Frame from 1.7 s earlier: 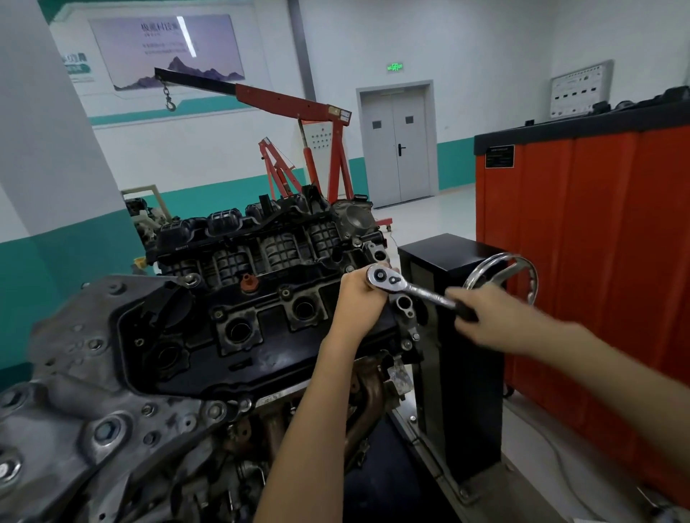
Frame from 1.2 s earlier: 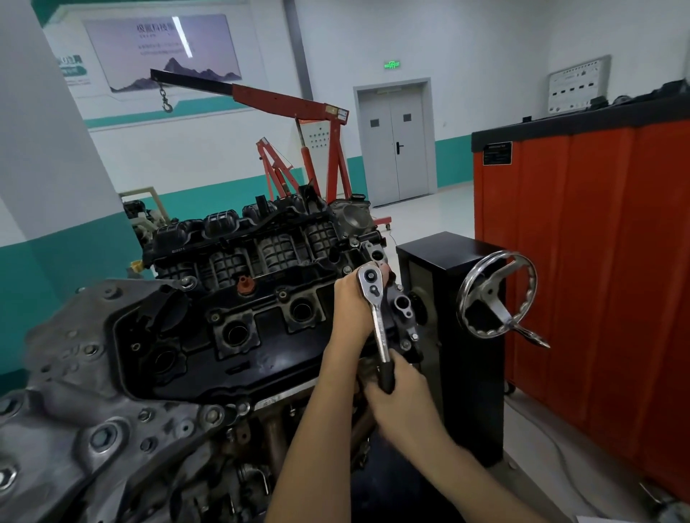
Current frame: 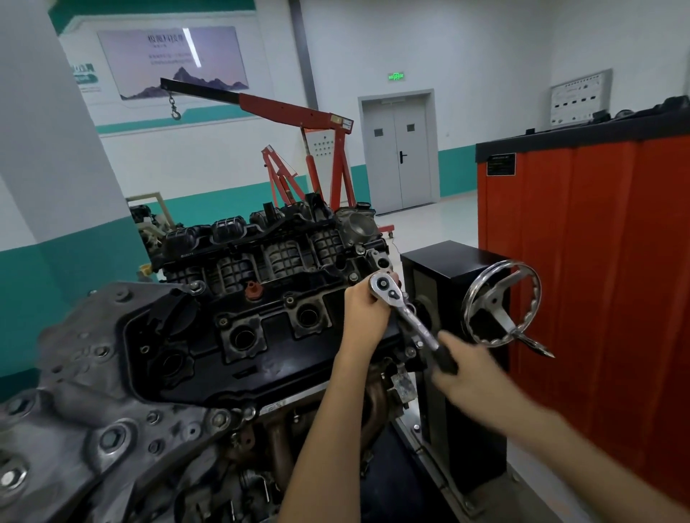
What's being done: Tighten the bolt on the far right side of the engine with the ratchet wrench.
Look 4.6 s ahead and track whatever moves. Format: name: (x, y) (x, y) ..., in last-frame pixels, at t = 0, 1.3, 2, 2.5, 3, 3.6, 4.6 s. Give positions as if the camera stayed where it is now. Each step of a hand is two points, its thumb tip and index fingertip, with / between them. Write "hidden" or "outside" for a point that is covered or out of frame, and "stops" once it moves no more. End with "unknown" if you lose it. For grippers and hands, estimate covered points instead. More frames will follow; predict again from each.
chrome ratchet wrench with black grip: (416, 325) (426, 289) (429, 287) (404, 330) (407, 328) (423, 306) (383, 335)
left hand: (391, 283)/(395, 300) (381, 286)/(387, 292) (383, 288)/(391, 295) (390, 283)/(394, 296) (393, 276)/(386, 294) (388, 282)/(401, 292) (387, 270)/(378, 290)
right hand: (429, 374)/(430, 366) (457, 299)/(453, 293) (461, 299)/(455, 293) (414, 380)/(407, 373) (410, 383)/(410, 377) (450, 335)/(450, 328) (365, 387)/(363, 375)

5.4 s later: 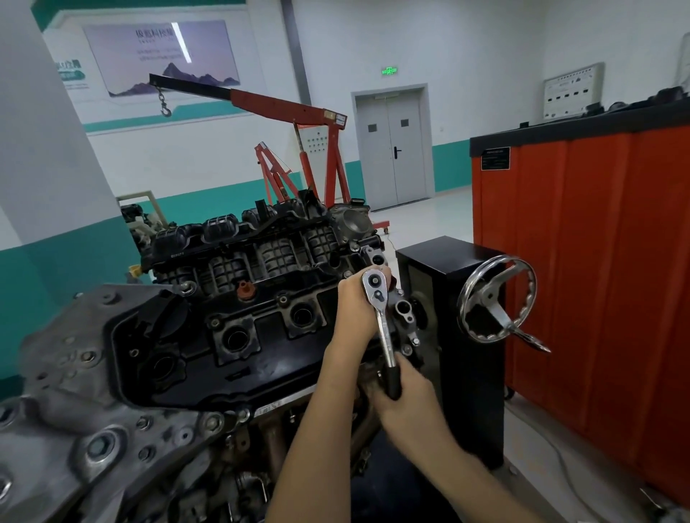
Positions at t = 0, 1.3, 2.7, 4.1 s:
chrome ratchet wrench with black grip: (385, 334) (395, 333) (415, 312) (417, 296)
left hand: (385, 275)/(375, 291) (384, 280)/(391, 297) (385, 274)/(391, 291) (375, 283)/(385, 290)
right hand: (372, 389)/(368, 379) (386, 388)/(384, 375) (439, 353)/(439, 346) (451, 318)/(447, 309)

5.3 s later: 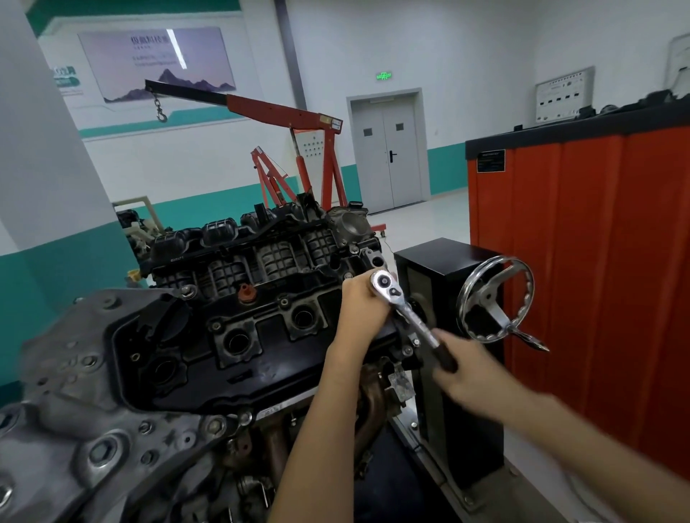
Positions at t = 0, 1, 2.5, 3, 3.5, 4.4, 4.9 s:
chrome ratchet wrench with black grip: (416, 322) (420, 301) (418, 316) (428, 299) (387, 334) (428, 310) (386, 337)
right hand: (433, 372)/(418, 355) (451, 325)/(448, 316) (443, 356)/(441, 342) (460, 323)/(447, 314) (382, 389)/(375, 375) (456, 347)/(439, 334) (376, 394)/(370, 371)

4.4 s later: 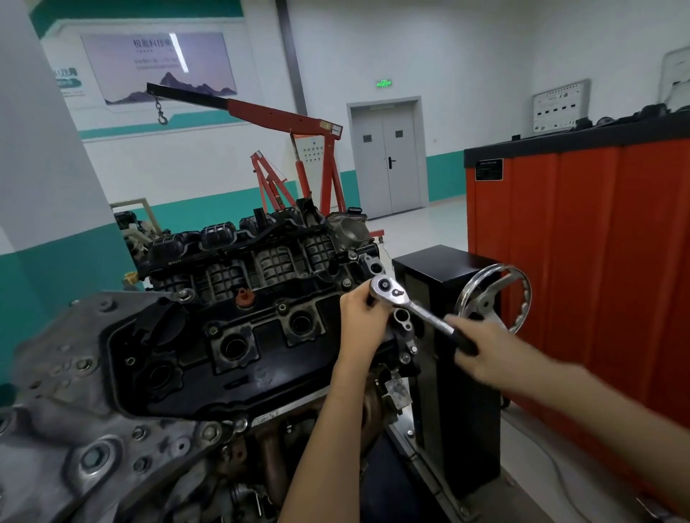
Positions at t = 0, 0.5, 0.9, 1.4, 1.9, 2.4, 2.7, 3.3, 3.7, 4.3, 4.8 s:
chrome ratchet wrench with black grip: (426, 317) (384, 344) (423, 299) (417, 330) (381, 340) (420, 309) (384, 344) (397, 341) (427, 298) (415, 333) (390, 343)
right hand: (453, 355)/(437, 341) (372, 401)/(367, 378) (456, 314)/(447, 301) (432, 381)/(417, 362) (369, 398)/(365, 381) (452, 335)/(448, 324) (373, 397)/(370, 374) (395, 395)/(390, 381) (463, 311)/(450, 299) (430, 381)/(422, 367) (382, 399)/(380, 384)

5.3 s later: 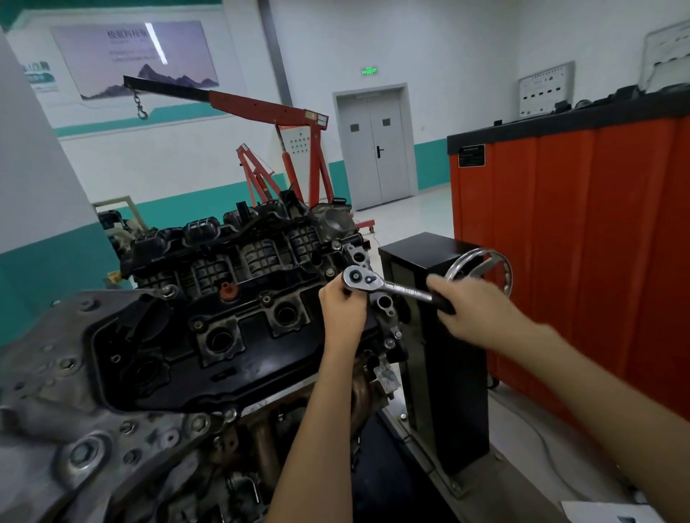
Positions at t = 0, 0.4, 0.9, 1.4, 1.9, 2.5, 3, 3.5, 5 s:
chrome ratchet wrench with black grip: (402, 291) (379, 328) (384, 327) (397, 305) (388, 324) (382, 333) (395, 312) (407, 299) (412, 292)
left hand: (357, 286)/(360, 295) (362, 283)/(359, 295) (365, 287)/(366, 297) (360, 277)/(363, 296) (368, 276)/(356, 294) (371, 281)/(376, 295) (365, 270)/(358, 293) (376, 275)/(364, 296) (374, 283)/(368, 296)
right hand: (436, 306)/(433, 297) (380, 382)/(373, 366) (386, 383)/(384, 369) (430, 324)/(425, 315) (392, 359)/(399, 370) (370, 385)/(383, 393) (415, 344)/(421, 347) (431, 322)/(437, 325) (440, 308)/(447, 308)

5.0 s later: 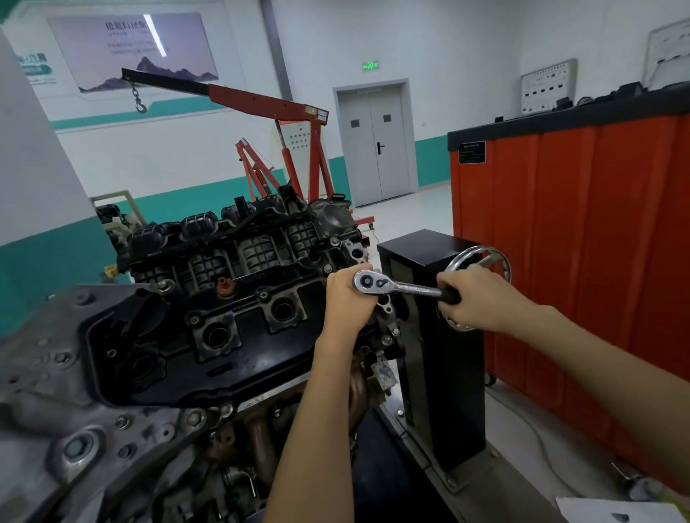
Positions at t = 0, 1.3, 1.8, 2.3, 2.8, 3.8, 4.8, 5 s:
chrome ratchet wrench with black grip: (410, 289) (390, 325) (377, 334) (399, 289) (388, 324) (400, 295) (369, 333) (391, 323)
right hand: (438, 305)/(444, 305) (396, 377)/(397, 375) (359, 387)/(361, 384) (430, 296)/(439, 292) (397, 369)/(399, 370) (431, 315)/(435, 310) (363, 386)/(362, 384) (403, 367)/(399, 360)

